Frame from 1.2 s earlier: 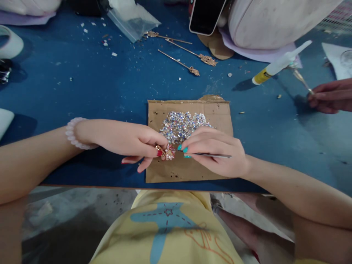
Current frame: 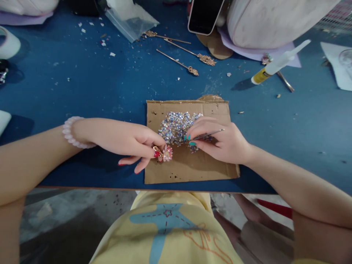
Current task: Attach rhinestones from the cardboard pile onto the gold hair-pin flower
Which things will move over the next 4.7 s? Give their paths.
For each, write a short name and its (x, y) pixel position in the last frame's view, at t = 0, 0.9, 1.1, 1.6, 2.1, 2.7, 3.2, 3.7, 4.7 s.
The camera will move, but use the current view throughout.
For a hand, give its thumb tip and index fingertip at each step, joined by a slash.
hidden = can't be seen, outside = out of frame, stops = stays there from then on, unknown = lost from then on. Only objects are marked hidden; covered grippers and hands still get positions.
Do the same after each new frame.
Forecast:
metal tweezers: (204, 136) (204, 136) (204, 135) (208, 129) stops
left hand: (155, 159)/(151, 161) (155, 159)/(158, 164) (155, 161)/(152, 161) (155, 161)/(159, 164) (154, 160)/(158, 164) (153, 160)/(159, 164) (153, 161)/(159, 164) (154, 159)/(157, 163) (154, 161)/(156, 164)
right hand: (191, 138)/(189, 143) (191, 135)/(189, 140) (191, 134)/(189, 140) (195, 129)/(192, 134) (196, 134)/(194, 139) (198, 129)/(195, 135) (197, 134)/(195, 140) stops

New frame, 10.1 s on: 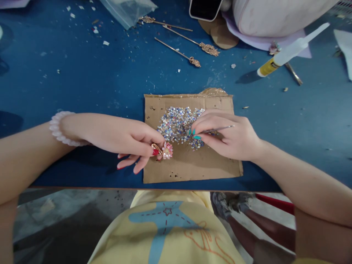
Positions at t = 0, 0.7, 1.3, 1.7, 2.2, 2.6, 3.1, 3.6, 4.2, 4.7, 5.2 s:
metal tweezers: (211, 131) (211, 130) (212, 130) (212, 139) (207, 144) (208, 147) (206, 147) (205, 147) stops
left hand: (154, 158)/(162, 165) (153, 159)/(159, 165) (152, 160)/(156, 164) (152, 161)/(147, 162) (152, 160)/(147, 160) (151, 160)/(147, 158) (151, 160)/(148, 158) (156, 158)/(151, 161) stops
right hand: (196, 131)/(196, 138) (196, 131)/(196, 137) (198, 131)/(196, 138) (196, 139)/(196, 148) (194, 144)/(194, 154) (194, 145)/(193, 154) (193, 146)/(192, 154) (191, 146)/(191, 152) stops

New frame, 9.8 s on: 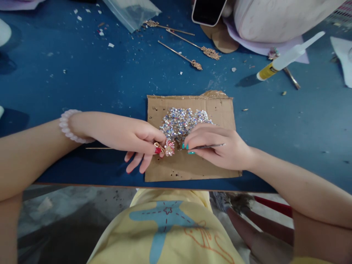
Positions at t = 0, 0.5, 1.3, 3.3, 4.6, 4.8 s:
gold hairpin with pink flower: (166, 149) (165, 149) (166, 151) (164, 162) stops
metal tweezers: (202, 147) (202, 146) (209, 144) (200, 159) stops
left hand: (158, 158)/(153, 158) (159, 157)/(153, 158) (159, 158)/(155, 162) (157, 156)/(155, 170) stops
right hand: (189, 145)/(189, 152) (190, 145)/(189, 152) (190, 145)/(189, 153) (183, 161)/(181, 167) stops

